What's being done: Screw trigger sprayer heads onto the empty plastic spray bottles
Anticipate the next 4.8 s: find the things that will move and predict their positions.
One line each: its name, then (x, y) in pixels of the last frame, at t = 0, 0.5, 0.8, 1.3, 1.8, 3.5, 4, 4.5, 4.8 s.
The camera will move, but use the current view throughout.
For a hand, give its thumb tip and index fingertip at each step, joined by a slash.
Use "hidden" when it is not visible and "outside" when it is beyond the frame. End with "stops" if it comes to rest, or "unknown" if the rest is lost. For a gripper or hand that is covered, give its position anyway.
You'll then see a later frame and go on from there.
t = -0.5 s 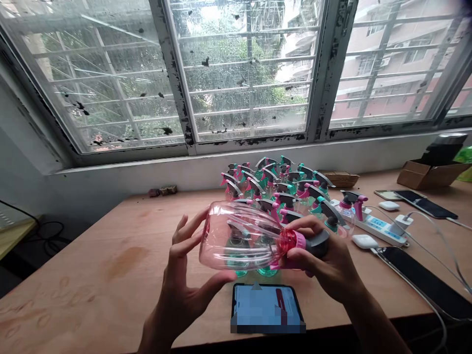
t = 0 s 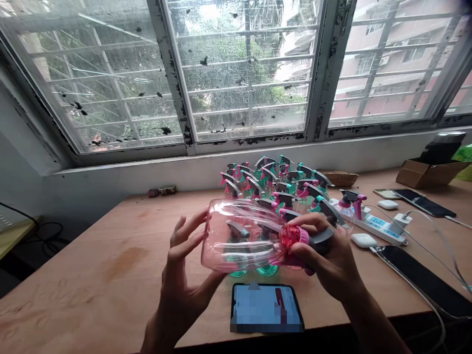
pink spray bottle with trigger head: (258, 238) (256, 240) (258, 240) (253, 243) (254, 248) (383, 325) (368, 274) (359, 241) (359, 241)
left hand: (226, 261)/(207, 237) (230, 269)/(204, 236) (221, 260)/(208, 238) (227, 269)/(205, 237) (224, 278)/(206, 244) (276, 339)/(280, 295) (266, 327)/(262, 303) outside/(290, 315) (294, 353)/(290, 314)
right hand: (289, 241)/(290, 231) (286, 244)/(287, 231) (287, 242)/(288, 232) (283, 257)/(283, 239) (287, 251)/(287, 243) (410, 289)/(390, 267) unknown

